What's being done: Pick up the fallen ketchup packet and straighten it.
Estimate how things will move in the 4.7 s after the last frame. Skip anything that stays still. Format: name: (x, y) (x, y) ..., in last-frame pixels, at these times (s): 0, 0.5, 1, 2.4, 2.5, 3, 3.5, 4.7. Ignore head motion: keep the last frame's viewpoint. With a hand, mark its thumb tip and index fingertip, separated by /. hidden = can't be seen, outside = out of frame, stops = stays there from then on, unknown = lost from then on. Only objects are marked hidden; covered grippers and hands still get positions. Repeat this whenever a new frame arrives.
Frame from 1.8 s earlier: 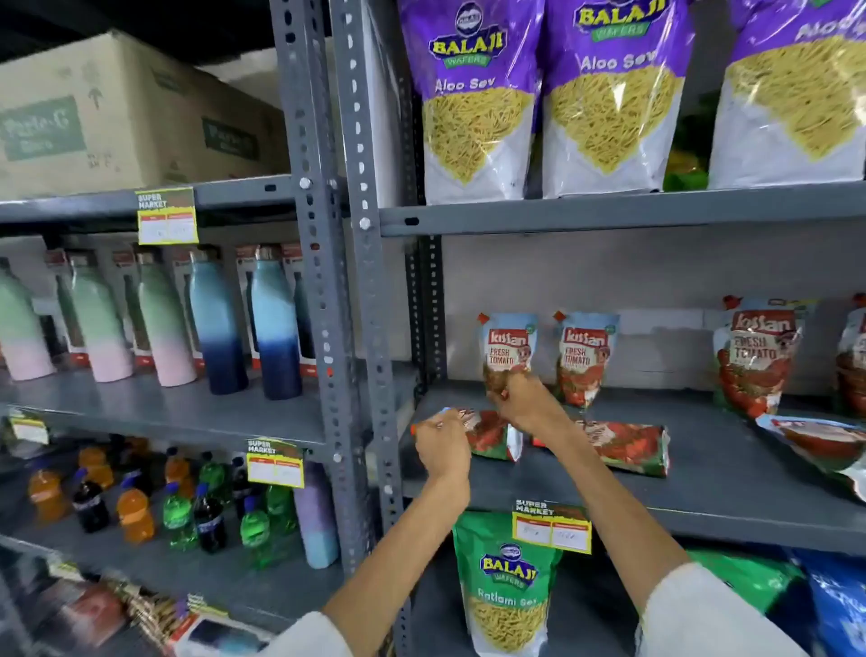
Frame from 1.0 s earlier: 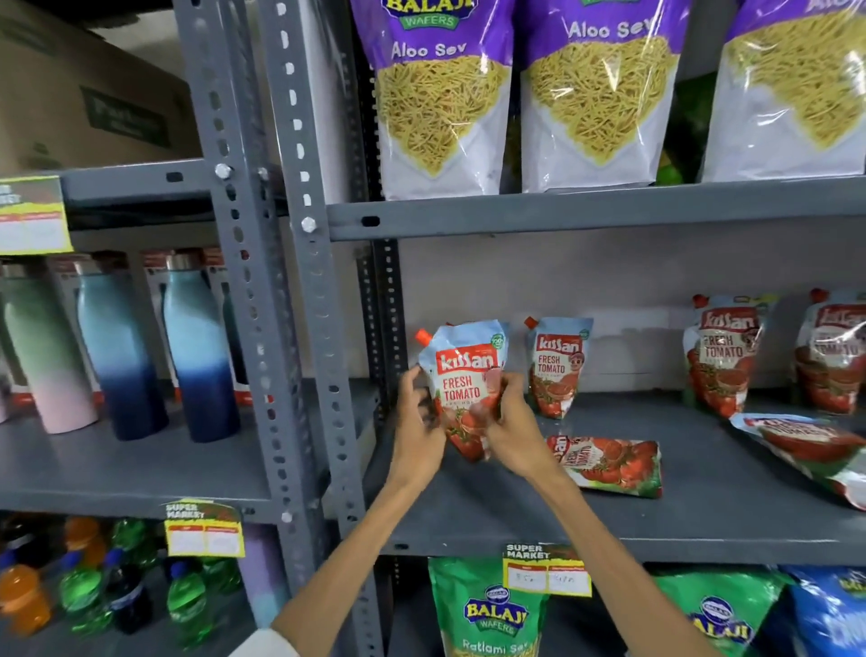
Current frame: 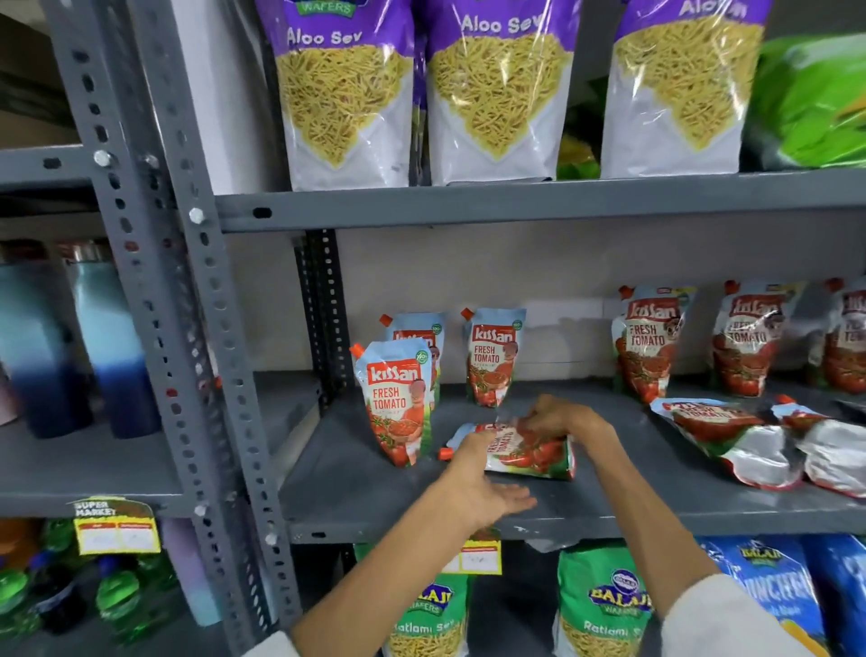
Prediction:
small Kissan ketchup pouch: (517, 451) (522, 408) (515, 398) stops
large Kissan ketchup pouch: (724, 438) (724, 438) (724, 438) (731, 410) (726, 384) (722, 374) stops
large Kissan ketchup pouch: (828, 447) (828, 447) (828, 447) (828, 447) (828, 447) (828, 447) (823, 448) (833, 375)
left hand: (504, 430)/(512, 467) (536, 453)/(519, 423) (502, 441)/(483, 395) (728, 423)/(707, 396) (725, 404)/(689, 370) (721, 400)/(706, 357) (853, 405)/(850, 415) outside/(841, 353)
right hand: (513, 428)/(529, 427) (541, 427)/(547, 410) (524, 415)/(534, 392) (759, 391)/(760, 378) (762, 372)/(746, 354) (748, 372)/(736, 344) outside outside

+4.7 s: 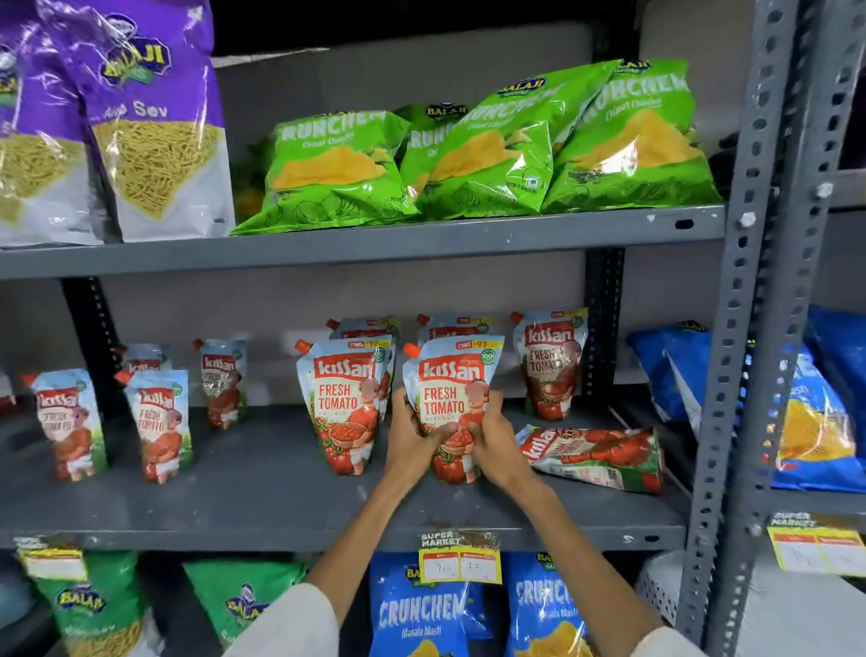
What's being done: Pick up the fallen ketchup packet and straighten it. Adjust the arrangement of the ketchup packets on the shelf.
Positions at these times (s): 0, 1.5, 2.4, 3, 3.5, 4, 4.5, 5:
large Kissan ketchup pouch: (593, 456) (573, 417) (579, 396) stops
left hand: (457, 429)/(425, 386) (599, 452)/(583, 422) (578, 449)/(557, 413) (583, 447)/(549, 410) (456, 441)/(411, 412) (455, 444)/(439, 422) (402, 439)/(387, 418) (341, 446)/(327, 433)
right hand: (480, 425)/(476, 404) (617, 418)/(624, 407) (590, 418)/(601, 416) (588, 418)/(614, 411) (459, 439)/(478, 408) (459, 444)/(478, 426) (456, 421)/(477, 402) (345, 449)/(369, 419)

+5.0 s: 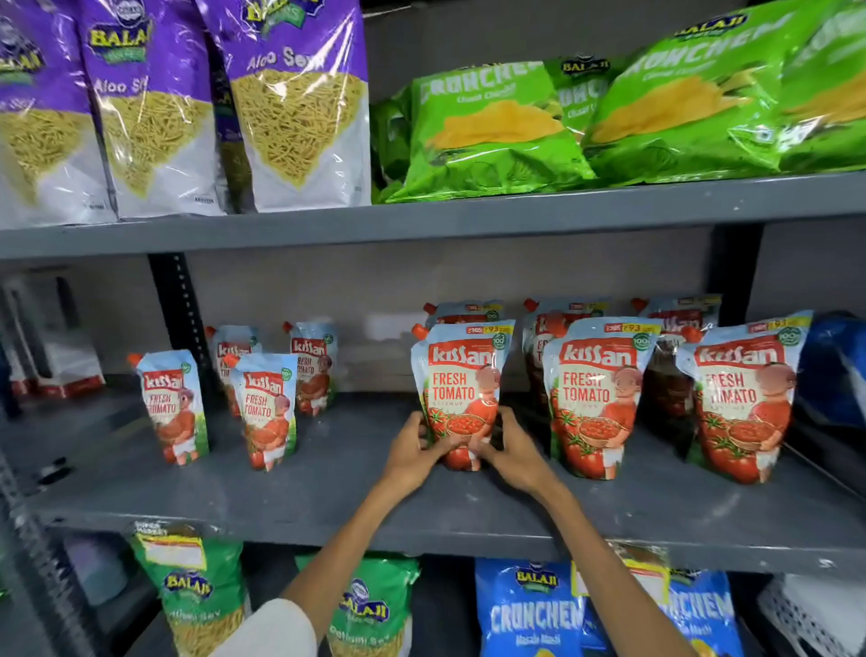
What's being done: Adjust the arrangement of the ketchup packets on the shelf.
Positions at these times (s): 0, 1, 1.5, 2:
small Kissan ketchup pouch: (267, 409) (261, 403) (294, 404) (287, 401)
left hand: (460, 439)/(439, 424) (251, 436)/(214, 419) (267, 447)/(261, 423) (250, 452)/(248, 416)
right hand: (468, 443)/(486, 411) (299, 440)/(319, 407) (272, 439)/(286, 420) (271, 433)/(321, 408)

